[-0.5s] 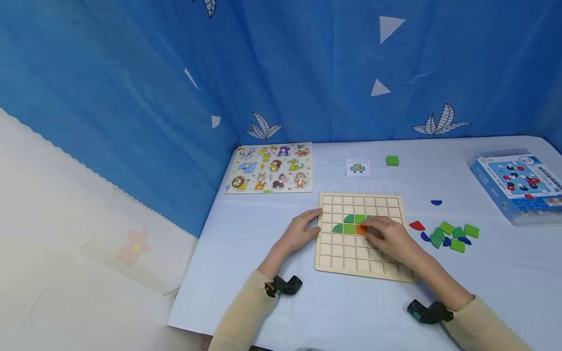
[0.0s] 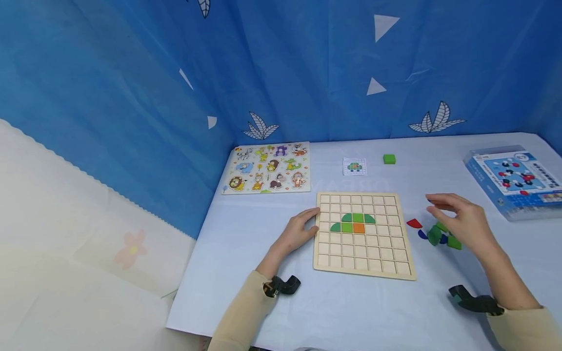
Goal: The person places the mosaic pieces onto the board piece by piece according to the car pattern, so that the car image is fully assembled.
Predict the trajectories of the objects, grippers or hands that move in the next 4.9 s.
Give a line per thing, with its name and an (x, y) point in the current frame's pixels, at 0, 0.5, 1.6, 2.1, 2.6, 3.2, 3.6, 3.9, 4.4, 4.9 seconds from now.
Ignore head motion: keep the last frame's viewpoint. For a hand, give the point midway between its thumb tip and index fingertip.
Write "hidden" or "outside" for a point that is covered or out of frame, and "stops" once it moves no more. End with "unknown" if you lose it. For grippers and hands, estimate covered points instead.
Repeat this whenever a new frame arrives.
red quarter-circle tile: (414, 223) (414, 223) (416, 216) (419, 216) (410, 210) (373, 222) (370, 225) stops
right hand: (427, 204) (419, 219) (415, 217) (419, 217) (408, 211) (370, 224) (368, 227) (367, 228) (367, 230) (407, 215)

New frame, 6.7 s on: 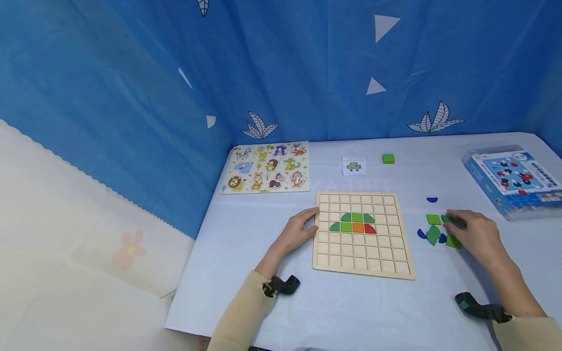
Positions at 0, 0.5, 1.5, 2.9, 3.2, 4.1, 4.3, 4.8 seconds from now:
dark green quarter-circle tile: (447, 218) (450, 219) (455, 220) (391, 219) (383, 225) (381, 228) stops
right hand: (451, 222) (456, 220) (455, 219) (391, 219) (382, 226) (388, 224) (422, 214) (434, 233)

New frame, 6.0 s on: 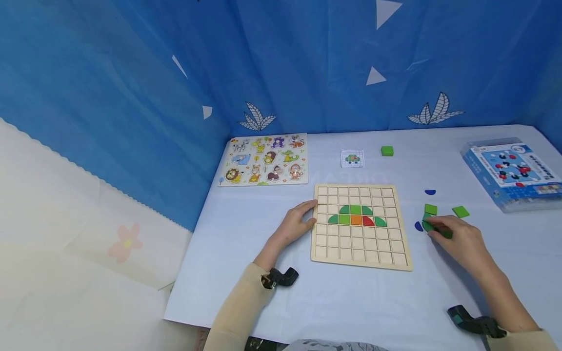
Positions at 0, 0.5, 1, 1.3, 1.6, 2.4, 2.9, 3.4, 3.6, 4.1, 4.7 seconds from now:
dark green quarter-circle tile: (428, 224) (426, 217) (419, 213) (419, 210) (421, 211) (417, 212) (416, 211) (394, 205) (361, 210) (333, 225) (333, 227)
right hand: (434, 229) (432, 218) (421, 213) (421, 212) (422, 212) (422, 213) (421, 213) (397, 205) (364, 211) (332, 227) (331, 230)

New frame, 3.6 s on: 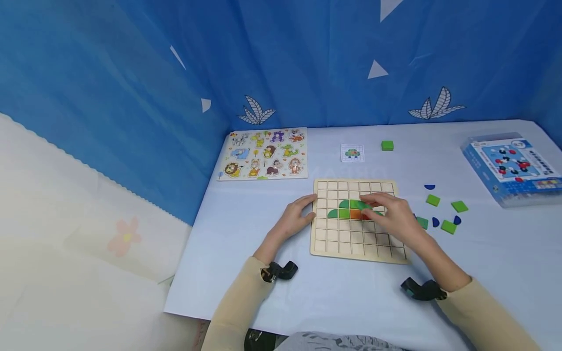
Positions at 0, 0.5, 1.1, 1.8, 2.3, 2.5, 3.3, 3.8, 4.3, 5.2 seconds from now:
dark green quarter-circle tile: (361, 206) (333, 220) stops
light green square tile: (433, 200) (433, 200) (433, 200) (433, 200) (434, 200) (434, 200) (373, 203) (347, 220) (345, 223) (344, 224)
right hand: (364, 206) (331, 222) (331, 225) (390, 198) (441, 201) (442, 203) (378, 206) (350, 221) (347, 226) (345, 225)

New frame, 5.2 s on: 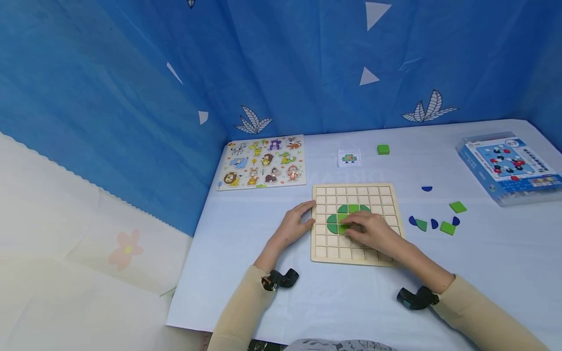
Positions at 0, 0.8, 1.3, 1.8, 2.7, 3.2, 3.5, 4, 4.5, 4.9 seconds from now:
light green square tile: (458, 207) (457, 207) (457, 207) (457, 206) (362, 221) (356, 229) stops
right hand: (344, 230) (443, 191) (470, 204) (464, 208) (366, 223) (357, 230) (357, 232) (357, 231) (413, 210) (452, 221)

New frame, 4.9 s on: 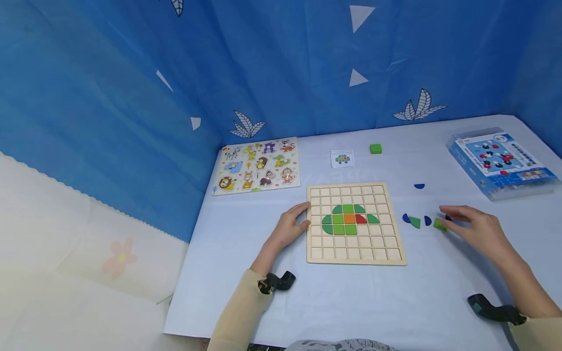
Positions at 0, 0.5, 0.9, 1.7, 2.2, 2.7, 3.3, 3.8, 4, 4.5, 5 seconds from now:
dark green quarter-circle tile: (415, 222) (415, 222) (415, 222) (415, 222) (415, 222) (415, 222) (415, 222) (414, 221) (414, 220) (413, 220) (395, 220)
light green square tile: (440, 224) (440, 224) (438, 225) (381, 221) (362, 229) stops
right hand: (444, 217) (448, 226) (447, 229) (385, 223) (365, 230) (372, 226) (425, 224) (419, 223) (419, 223) (415, 223) (395, 223)

